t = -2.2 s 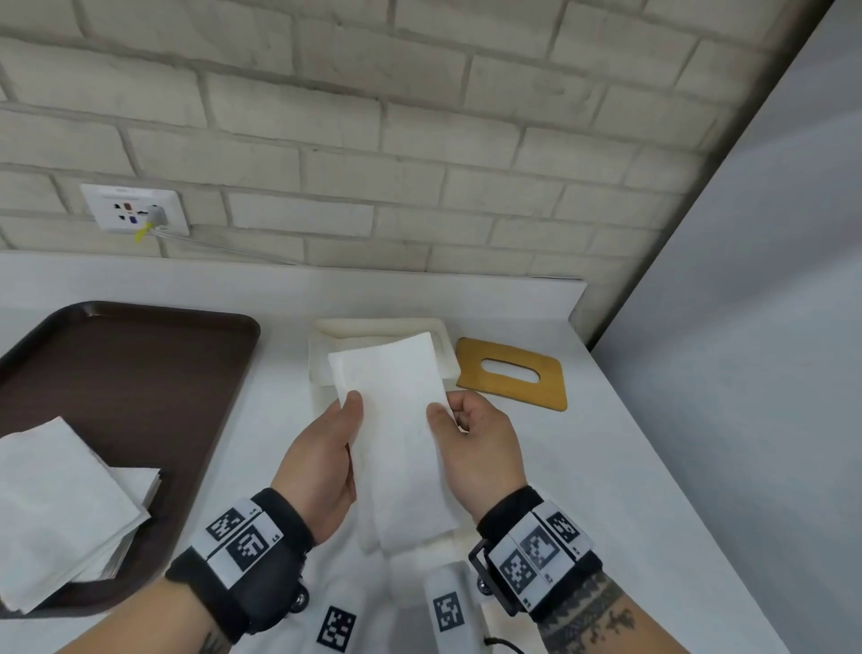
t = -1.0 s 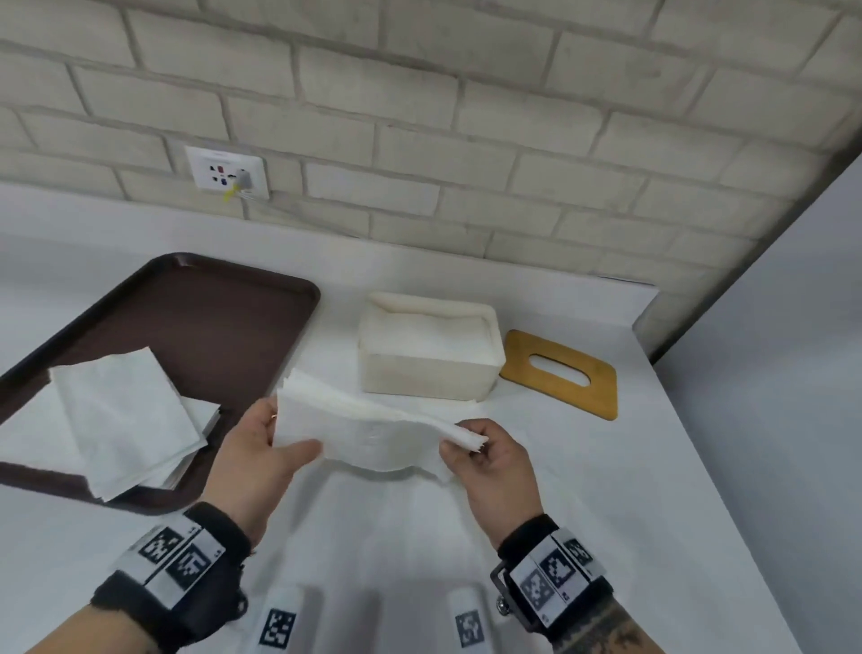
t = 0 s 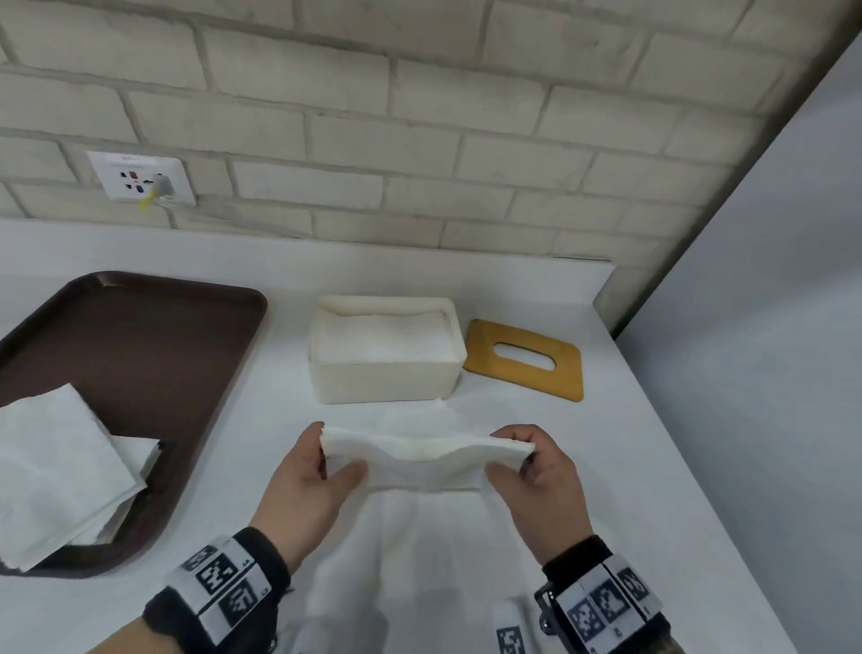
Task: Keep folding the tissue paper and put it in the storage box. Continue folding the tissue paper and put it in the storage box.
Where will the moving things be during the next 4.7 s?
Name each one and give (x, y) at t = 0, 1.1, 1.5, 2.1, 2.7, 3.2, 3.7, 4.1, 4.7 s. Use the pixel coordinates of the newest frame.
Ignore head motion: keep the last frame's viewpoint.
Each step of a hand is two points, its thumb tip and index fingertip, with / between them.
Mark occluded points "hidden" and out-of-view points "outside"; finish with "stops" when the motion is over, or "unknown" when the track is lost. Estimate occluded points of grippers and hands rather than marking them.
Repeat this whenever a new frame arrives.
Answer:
stack of folded white tissues: (424, 460) (413, 343) (372, 335) (379, 337) stops
folded white tissue bunch: hidden hidden hidden hidden hidden hidden hidden (371, 485) (324, 501)
left hand: (360, 466)/(357, 444) (376, 450)/(371, 432) (419, 501)/(386, 468) (416, 497)/(390, 467) (392, 493)/(378, 498) (292, 486)/(272, 492) (290, 503)/(298, 444) (339, 469)/(308, 395) (308, 439)/(335, 445)
right hand: (491, 471)/(491, 447) (439, 313)/(428, 315) (384, 304)/(379, 296) (397, 309)/(388, 291) (388, 365)/(382, 365) (425, 496)/(449, 455) (477, 461)/(496, 444) (391, 428)/(384, 422) (334, 445)/(338, 423)

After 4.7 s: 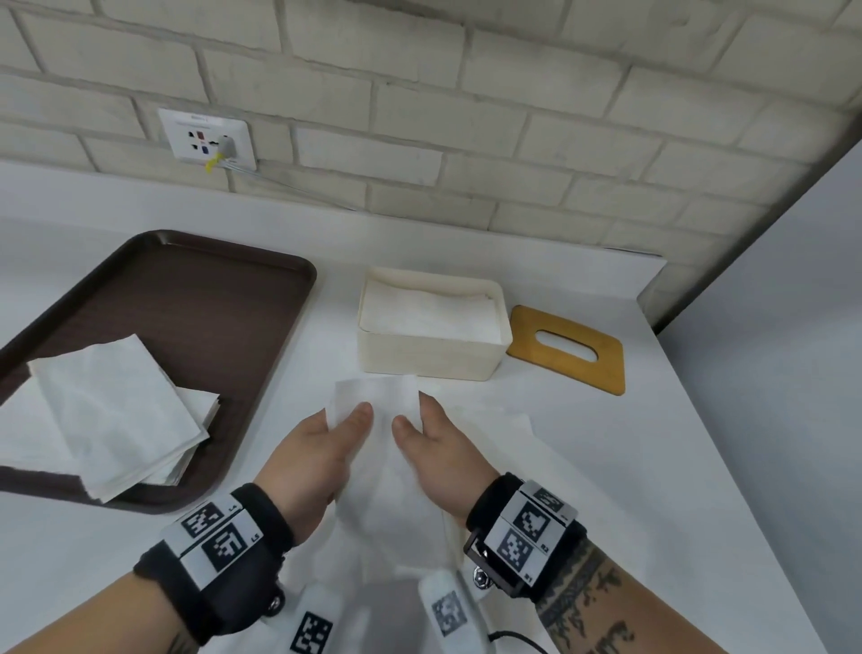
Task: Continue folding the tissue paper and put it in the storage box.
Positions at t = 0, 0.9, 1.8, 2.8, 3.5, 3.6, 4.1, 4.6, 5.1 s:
folded white tissue bunch: (380, 465) (418, 422) (435, 433) (435, 437) (383, 414) (356, 416) (312, 422) (334, 432) (335, 428)
left hand: (368, 404)/(391, 413) (357, 367)/(407, 372) (397, 368)/(424, 375) (399, 378)/(438, 393) (361, 367)/(382, 376) (334, 354)/(353, 365) (286, 356)/(307, 359) (316, 371)/(337, 377) (319, 368)/(338, 375)
right hand: (394, 412)/(390, 393) (458, 357)/(471, 363) (470, 360)/(463, 357) (469, 364)/(460, 359) (400, 390)/(412, 394) (433, 380)/(437, 378) (421, 430)/(425, 409) (436, 428)/(431, 415) (439, 396)/(440, 399)

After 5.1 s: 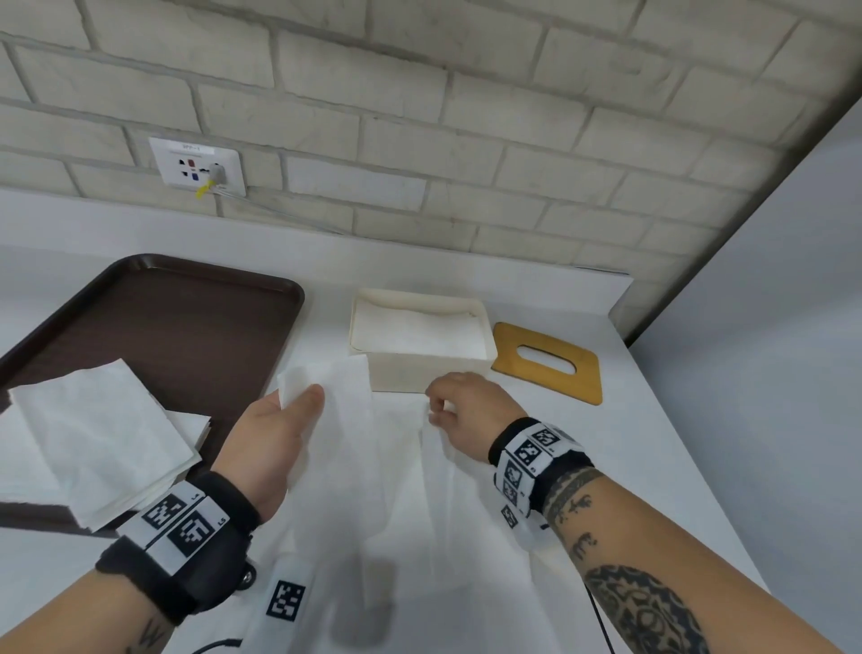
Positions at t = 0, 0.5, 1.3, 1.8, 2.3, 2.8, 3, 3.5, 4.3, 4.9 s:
folded white tissue bunch: (333, 445) (327, 406) (438, 450) (442, 424) (424, 421) (369, 431) (317, 434) (315, 438) (392, 435) (436, 437)
folded white tissue sheet: (447, 485) (443, 381) (445, 451) (446, 425) hidden hidden hidden hidden hidden hidden
folded white tissue sheet: hidden (425, 447) (425, 447) (425, 447) (425, 447) (425, 447) (425, 447) (421, 455) (530, 447) (458, 435)
left hand: (317, 386)/(335, 393) (315, 342)/(334, 352) (415, 331)/(452, 355) (425, 360)/(449, 377) (401, 340)/(434, 351) (353, 387)/(365, 377) (300, 388)/(313, 382) (305, 390)/(320, 385) (382, 378)/(393, 381) (389, 367)/(428, 380)
right hand: (431, 411)/(432, 414) (493, 327)/(475, 328) (410, 373)/(412, 361) (434, 348)/(455, 325) (440, 380)/(445, 382) (450, 388)/(450, 399) (433, 449)/(463, 456) (457, 440)/(464, 459) (521, 408)/(538, 421) (461, 417)/(462, 379)

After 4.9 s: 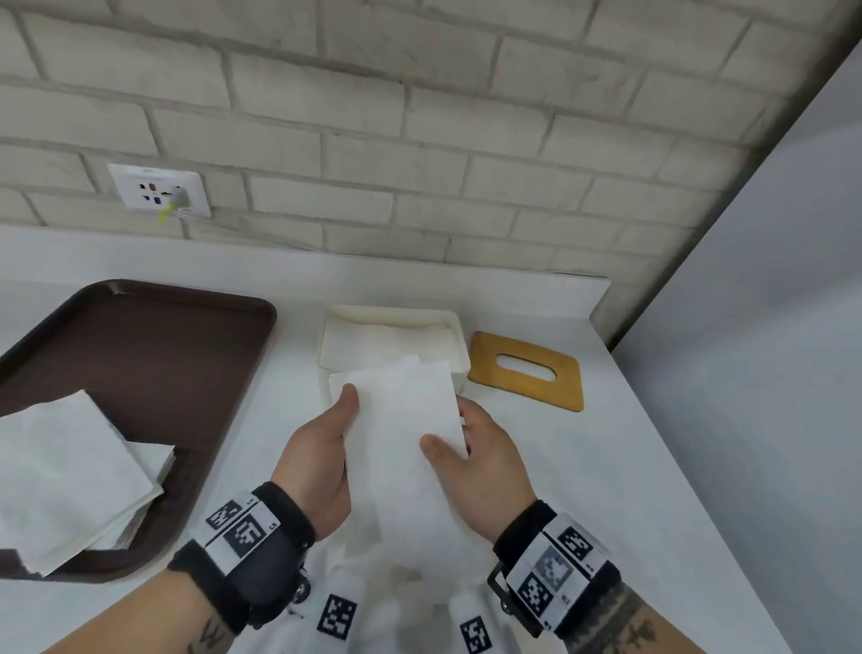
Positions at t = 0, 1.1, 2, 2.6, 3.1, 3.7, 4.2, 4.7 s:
folded white tissue bunch: (401, 458) (423, 466) (324, 432) (303, 434) (354, 433) (412, 442) (401, 418) (424, 444)
folded white tissue sheet: hidden hidden (478, 443) (454, 496) (486, 442) (416, 441) hidden hidden
left hand: (351, 388)/(394, 399) (395, 405)/(415, 414) (287, 374)/(307, 375) (278, 375)/(298, 381) (326, 379)/(343, 387) (359, 368)/(411, 382) (385, 378)/(410, 375) (359, 458)/(363, 416)
right hand: (426, 436)/(427, 397) (451, 429)/(450, 413) (503, 417)/(511, 414) (476, 464)/(485, 467) (520, 422)/(527, 419) (443, 396)/(438, 402) (428, 435)/(452, 390) (475, 455)/(486, 446)

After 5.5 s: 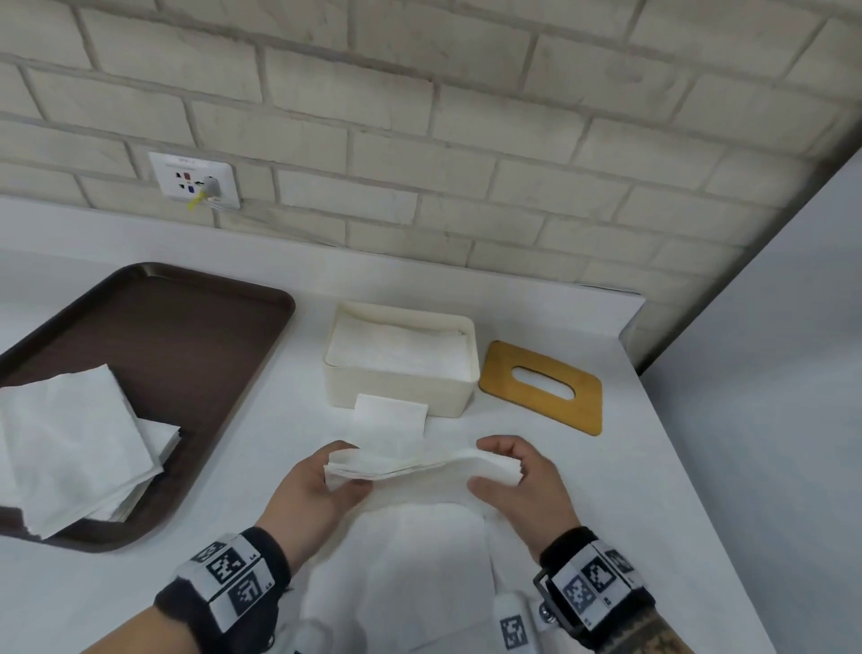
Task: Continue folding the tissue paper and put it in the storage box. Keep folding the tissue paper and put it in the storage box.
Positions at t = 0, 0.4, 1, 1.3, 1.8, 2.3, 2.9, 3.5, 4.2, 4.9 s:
folded white tissue bunch: (420, 475) (395, 438) (389, 345) (383, 350) (385, 343) (400, 347) stops
folded white tissue bunch: (389, 421) (389, 421) (389, 421) (389, 421) (389, 421) (335, 468) (365, 447) (359, 473) (277, 464) (313, 455)
left hand: (365, 482)/(369, 471) (384, 453)/(384, 440) (372, 472)/(346, 446) (360, 475)/(343, 469) (352, 459)/(341, 461) (325, 447)/(310, 457) (366, 439)/(375, 412) (333, 408)/(357, 410) (273, 418)/(298, 414) (310, 402)/(331, 404)
right hand: (467, 484)/(477, 447) (419, 449)/(407, 432) (397, 328)/(400, 307) (398, 341)/(405, 320) (361, 350)/(365, 349) (433, 383)/(422, 380) (416, 421)/(416, 429) (450, 439)/(443, 443) (440, 470)/(448, 459) (472, 435)/(472, 430)

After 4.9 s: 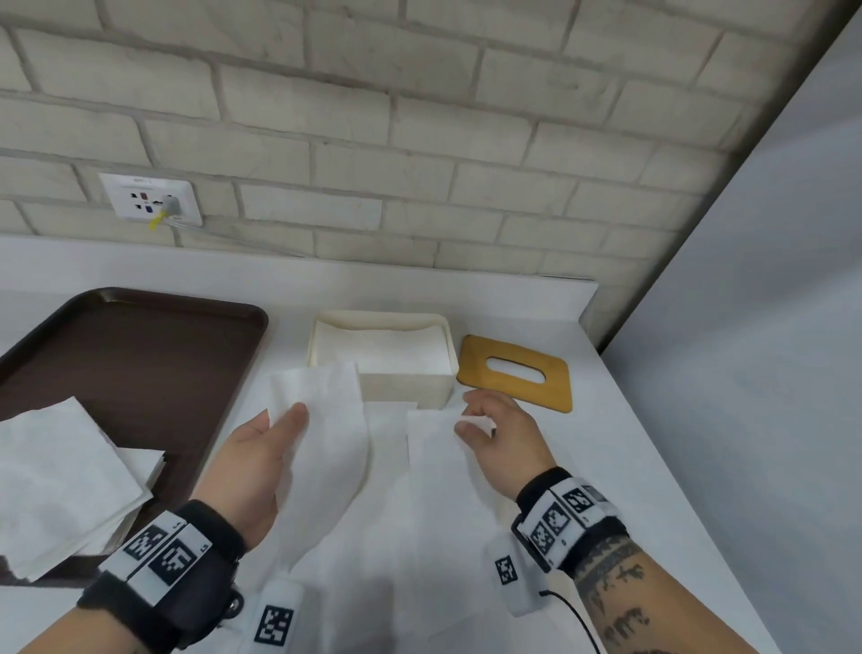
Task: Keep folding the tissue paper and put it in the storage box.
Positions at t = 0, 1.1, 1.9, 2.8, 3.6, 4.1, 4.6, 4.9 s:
folded white tissue bunch: (321, 452) (397, 471) (378, 426) (332, 450) (334, 454) (346, 461) (374, 446) (365, 441)
folded white tissue sheet: (451, 506) (405, 478) hidden hidden hidden hidden hidden hidden
folded white tissue sheet: hidden hidden hidden (529, 498) (471, 481) (490, 459) (448, 406) (438, 411)
left hand: (302, 408)/(322, 408) (374, 400)/(403, 405) (360, 396)/(381, 388) (319, 410)/(344, 402) (319, 413)/(336, 408) (322, 422)/(339, 415) (358, 399)/(385, 398) (352, 386)/(378, 391)
right hand: (459, 423)/(458, 418) (407, 379)/(412, 385) (462, 460)/(469, 457) (559, 463)/(567, 474) (493, 451)/(493, 444) (508, 434)/(513, 438) (475, 373)/(468, 374) (463, 381)/(457, 388)

